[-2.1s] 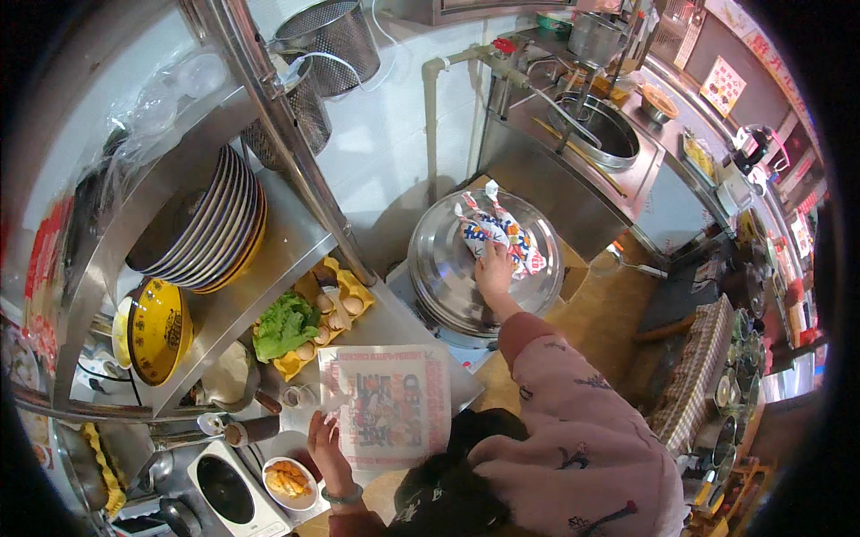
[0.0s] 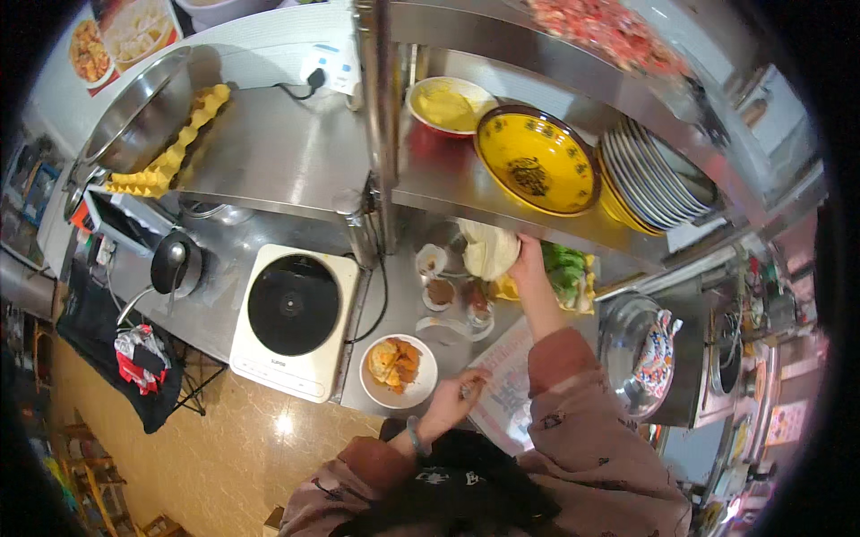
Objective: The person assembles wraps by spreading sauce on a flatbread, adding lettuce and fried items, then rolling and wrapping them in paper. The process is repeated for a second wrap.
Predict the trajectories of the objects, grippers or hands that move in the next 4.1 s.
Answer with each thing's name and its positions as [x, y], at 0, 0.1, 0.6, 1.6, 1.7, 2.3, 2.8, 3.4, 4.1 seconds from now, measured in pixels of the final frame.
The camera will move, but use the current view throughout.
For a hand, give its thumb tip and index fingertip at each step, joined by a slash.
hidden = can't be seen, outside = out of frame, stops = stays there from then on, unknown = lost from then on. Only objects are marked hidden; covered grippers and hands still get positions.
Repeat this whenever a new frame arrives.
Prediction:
thin round flatbread: [489, 250] [506, 264] [601, 380] [545, 374] [545, 374] [557, 375] [561, 372] [554, 377] [540, 379]
left hand: [480, 390]/[487, 380] [481, 377]/[487, 366] [530, 369]/[541, 363] [485, 376]/[490, 369] [488, 377]/[492, 370] [527, 385]/[530, 377] [528, 370]/[525, 366] [524, 372]/[524, 372] [510, 360]/[516, 359]
right hand: [514, 215]/[502, 210] [532, 241]/[517, 233] [619, 354]/[601, 342] [499, 384]/[503, 380] [498, 382]/[503, 378] [527, 379]/[525, 380] [520, 386]/[525, 380] [534, 376]/[532, 375] [538, 383]/[533, 371]

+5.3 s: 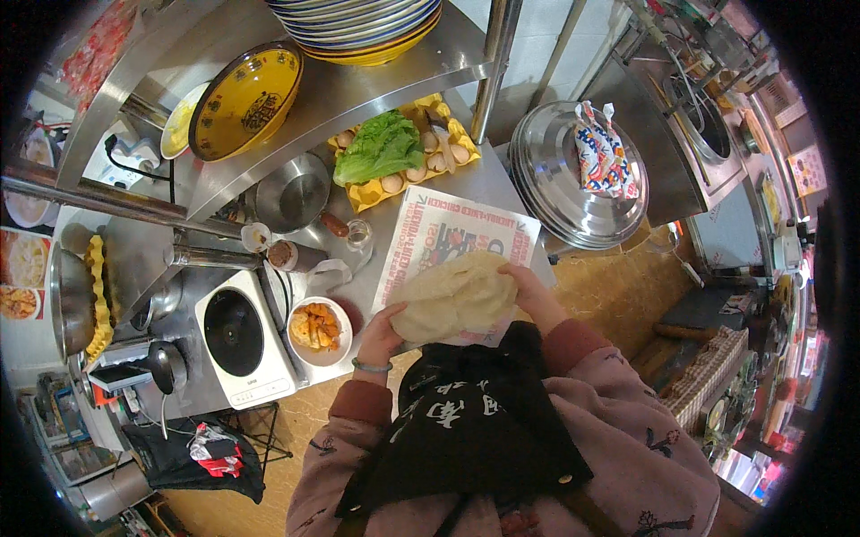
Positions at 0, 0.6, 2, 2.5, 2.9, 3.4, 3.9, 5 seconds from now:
thin round flatbread: [454, 295] [462, 291] [470, 294] [473, 283] [481, 279] [479, 276] [476, 269] [479, 267]
folded pale flatbreads: hidden hidden hidden hidden [403, 295] [365, 292] [363, 241] [302, 190]
left hand: [400, 301]/[413, 293] [409, 286]/[416, 278] [445, 283]/[457, 279] [412, 277]/[432, 269] [378, 281]/[401, 269] [317, 287]/[338, 266] [326, 250]/[330, 218] [429, 277]/[430, 276]
right hand: [499, 263]/[489, 263] [506, 252]/[502, 242] [468, 277]/[466, 271] [501, 247]/[492, 242] [511, 241]/[499, 236] [516, 244]/[504, 240] [514, 250]/[517, 240] [513, 245]/[516, 230]

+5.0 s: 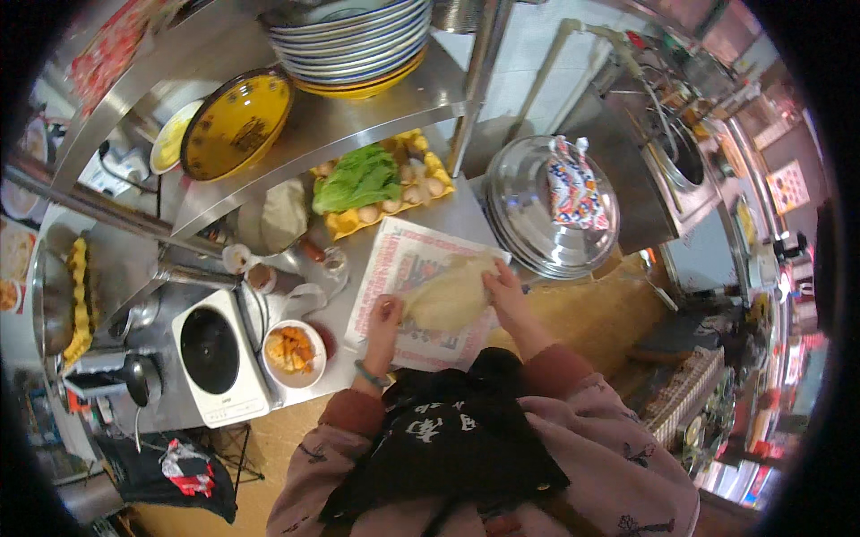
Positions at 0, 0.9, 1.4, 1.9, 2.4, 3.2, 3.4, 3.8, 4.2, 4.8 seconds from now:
thin round flatbread: [449, 297] [431, 295] [430, 305] stops
brown sauce squeeze bottle: [271, 281] [271, 281] [271, 281] [271, 281] [271, 281] [263, 277] [272, 284] [474, 266] [434, 298] [449, 299]
left hand: [401, 305]/[403, 304] [407, 337]/[388, 300] [382, 316]/[369, 293] [390, 280]/[385, 278] [384, 274]/[383, 268] [294, 272]/[271, 262] [293, 284]/[288, 270] [455, 334]/[463, 309] [402, 342]/[397, 329] [391, 348]/[388, 327]
right hand: [483, 276]/[487, 261] [468, 313]/[481, 282] [483, 304]/[486, 285] [454, 268]/[457, 264] [453, 252]/[451, 242] [392, 298]/[387, 291] [379, 312]/[378, 279] [474, 273]/[507, 215] [445, 308]/[469, 261] [442, 314]/[453, 279]

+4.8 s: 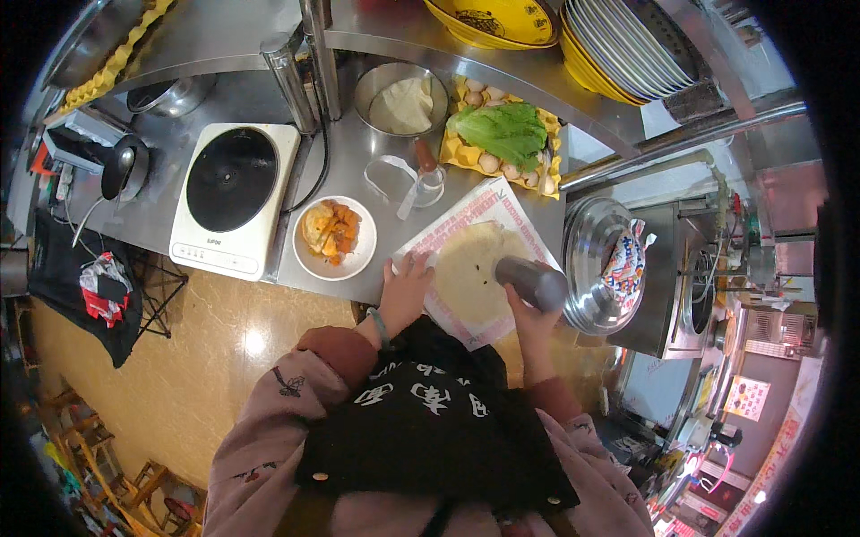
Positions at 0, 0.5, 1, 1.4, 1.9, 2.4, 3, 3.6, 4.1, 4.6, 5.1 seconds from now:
brown sauce squeeze bottle: [531, 282] [532, 280] [527, 285] [564, 287] [562, 288] [549, 293] [377, 177] [331, 131] [348, 132] stops
wooden-handled sauce brush: [546, 161] [546, 161] [546, 161] [546, 161] [546, 161] [546, 161] [546, 161] [555, 159] [539, 259] [495, 259] [488, 276]
left hand: [419, 290]/[429, 269] [420, 292]/[431, 270] [424, 300]/[432, 271] [425, 301]/[433, 269] [422, 297]/[432, 267] [468, 319]/[474, 298] [394, 203]/[379, 179] [351, 145]/[324, 121] [356, 165]/[332, 144] [411, 299]/[428, 279] [409, 300]/[430, 277]
right hand: [501, 289]/[529, 268] [506, 286]/[536, 266] [508, 291]/[539, 273] [536, 286]/[574, 272] [542, 287]/[576, 275] [559, 301]/[546, 289] [543, 227]/[544, 222] [546, 178]/[556, 172] [552, 269]/[551, 268] [514, 258]/[508, 256] [509, 268]/[504, 268]

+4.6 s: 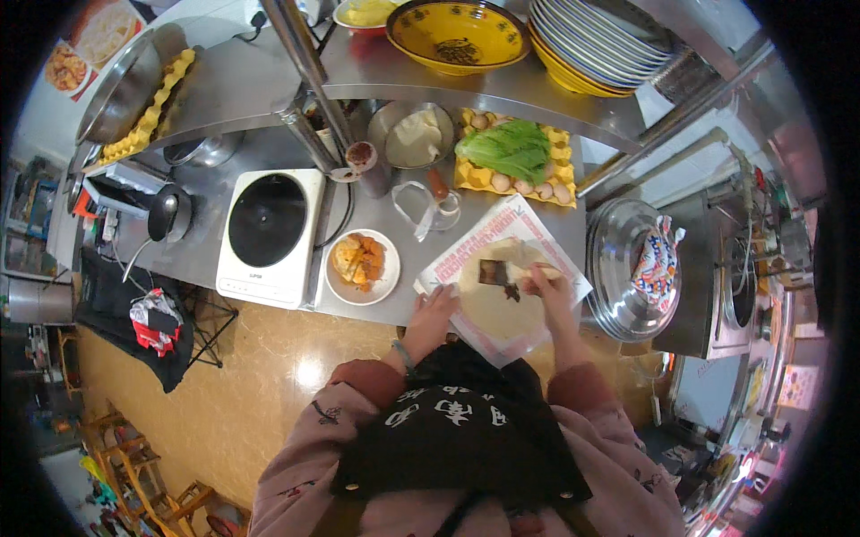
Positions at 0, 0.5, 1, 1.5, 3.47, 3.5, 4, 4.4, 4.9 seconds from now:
wooden-handled sauce brush: [513, 274] [512, 292] [524, 246] [550, 249] [545, 256] [544, 258] [576, 311] [570, 308] [502, 297]
right hand: [535, 272]/[530, 270] [533, 282]/[530, 282] [533, 235]/[531, 238] [551, 245]/[548, 246] [571, 261]/[567, 261] [570, 261]/[565, 261] [586, 310]/[583, 310] [584, 306]/[579, 307] [514, 291]/[513, 293]

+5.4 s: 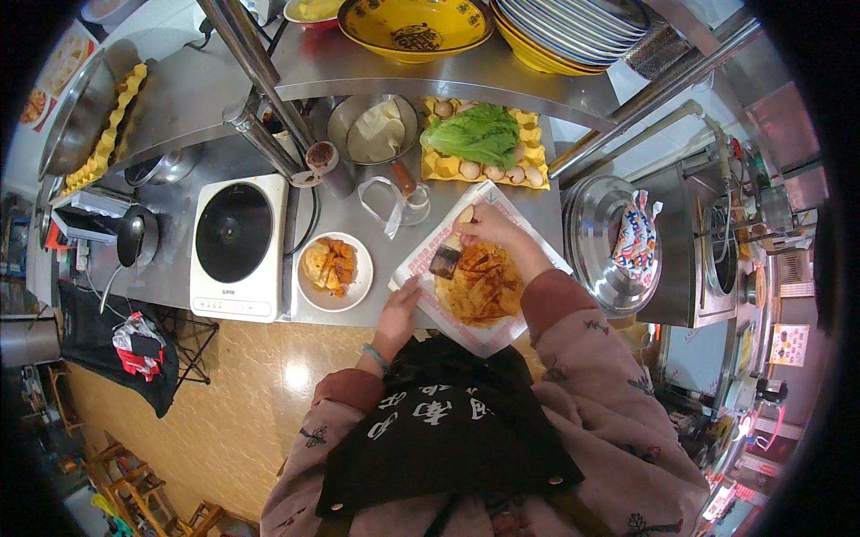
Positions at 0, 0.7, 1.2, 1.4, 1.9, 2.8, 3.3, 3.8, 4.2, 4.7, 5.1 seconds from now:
wooden-handled sauce brush: [453, 247] [526, 252] [473, 294] [506, 299] [542, 237] [524, 248] [442, 143] [538, 157] stops
green lettuce leaves: [473, 136] [473, 136] [473, 136] [473, 136] [473, 136] [473, 136] [473, 136] [473, 136] [465, 136] [473, 155] [474, 173]
left hand: [405, 310]/[422, 291] [405, 311]/[418, 291] [405, 309]/[417, 291] [406, 309]/[419, 291] [405, 311]/[417, 290] [410, 314]/[418, 300] [399, 329]/[408, 316] [415, 325]/[425, 315] [425, 319]/[436, 306] [421, 285]/[426, 269] [475, 195]/[446, 169]
right hand: [455, 226]/[458, 229] [533, 249]/[531, 250] [485, 290]/[486, 291] [510, 294]/[508, 296] [549, 234]/[546, 237] [530, 255]/[525, 249] [456, 179]/[453, 170] [536, 174]/[541, 168] [464, 160]/[451, 125] [480, 158]/[476, 137] [498, 175]/[495, 154]

